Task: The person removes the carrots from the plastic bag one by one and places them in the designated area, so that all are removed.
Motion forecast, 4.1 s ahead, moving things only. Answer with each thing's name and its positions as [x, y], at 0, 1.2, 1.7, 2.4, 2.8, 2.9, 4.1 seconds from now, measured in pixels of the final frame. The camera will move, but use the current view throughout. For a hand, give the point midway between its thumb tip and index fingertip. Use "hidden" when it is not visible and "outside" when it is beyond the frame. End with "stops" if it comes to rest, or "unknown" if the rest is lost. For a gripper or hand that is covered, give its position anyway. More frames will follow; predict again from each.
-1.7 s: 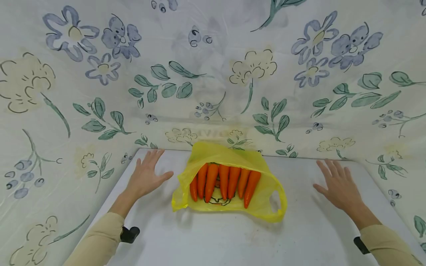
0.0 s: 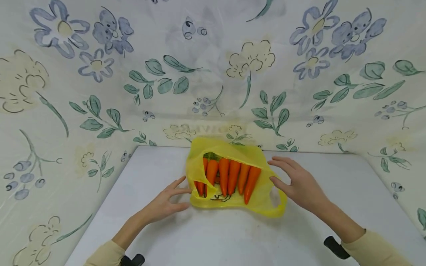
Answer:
left hand: [182, 198] [194, 176] [180, 183] stops
right hand: [258, 171] [237, 182] [236, 193] [242, 188] [241, 188] [241, 188] [239, 191]

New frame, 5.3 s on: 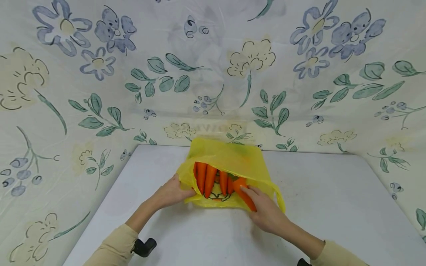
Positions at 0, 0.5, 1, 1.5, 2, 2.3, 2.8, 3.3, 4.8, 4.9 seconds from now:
orange carrot with green top: [244, 194] [244, 197] [244, 199] [243, 195] [257, 174] [278, 164] [297, 167] [292, 179] [290, 182] [291, 182]
right hand: [234, 198] [235, 201] [235, 203] [237, 201] [250, 180] [269, 168] [286, 170] [281, 181] [279, 176] [277, 175]

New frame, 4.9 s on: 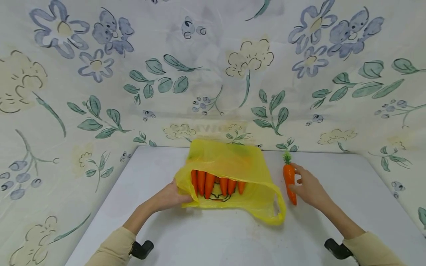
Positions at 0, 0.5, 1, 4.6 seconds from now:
right hand: [277, 175] [256, 173] [231, 189] unknown

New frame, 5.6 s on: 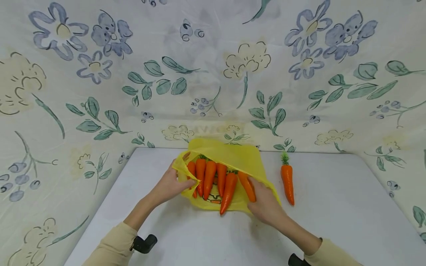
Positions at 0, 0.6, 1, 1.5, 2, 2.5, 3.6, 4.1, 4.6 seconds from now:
orange carrot with green top: [248, 186] [244, 191] [240, 195] [245, 191] [276, 170] [302, 168] [305, 184] [303, 184] [299, 184]
right hand: [238, 189] [233, 195] [229, 198] [237, 194] [268, 174] [291, 171] [293, 186] [295, 185] [290, 180]

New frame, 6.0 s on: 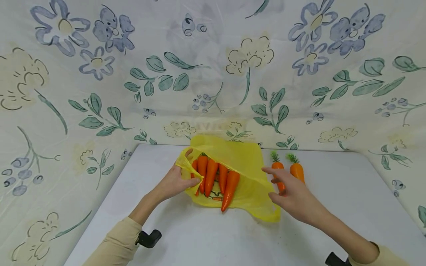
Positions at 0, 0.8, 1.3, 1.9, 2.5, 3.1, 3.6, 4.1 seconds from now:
orange carrot with green top: [230, 189] [230, 189] [230, 190] [229, 190] [230, 191] [230, 192] [229, 195] [224, 202]
right hand: [254, 181] [224, 189] [221, 182] [217, 183] [218, 186] [218, 188] [217, 187] [209, 194]

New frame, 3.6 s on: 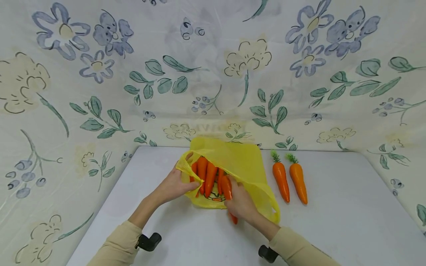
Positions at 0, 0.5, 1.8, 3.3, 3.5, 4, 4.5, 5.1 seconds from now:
orange carrot with green top: [228, 196] [223, 203] [223, 198] [292, 158] [301, 159] [312, 169] [309, 173] [309, 178]
right hand: [216, 188] [209, 195] [209, 193] [279, 153] [289, 155] [298, 163] [299, 168] [298, 174]

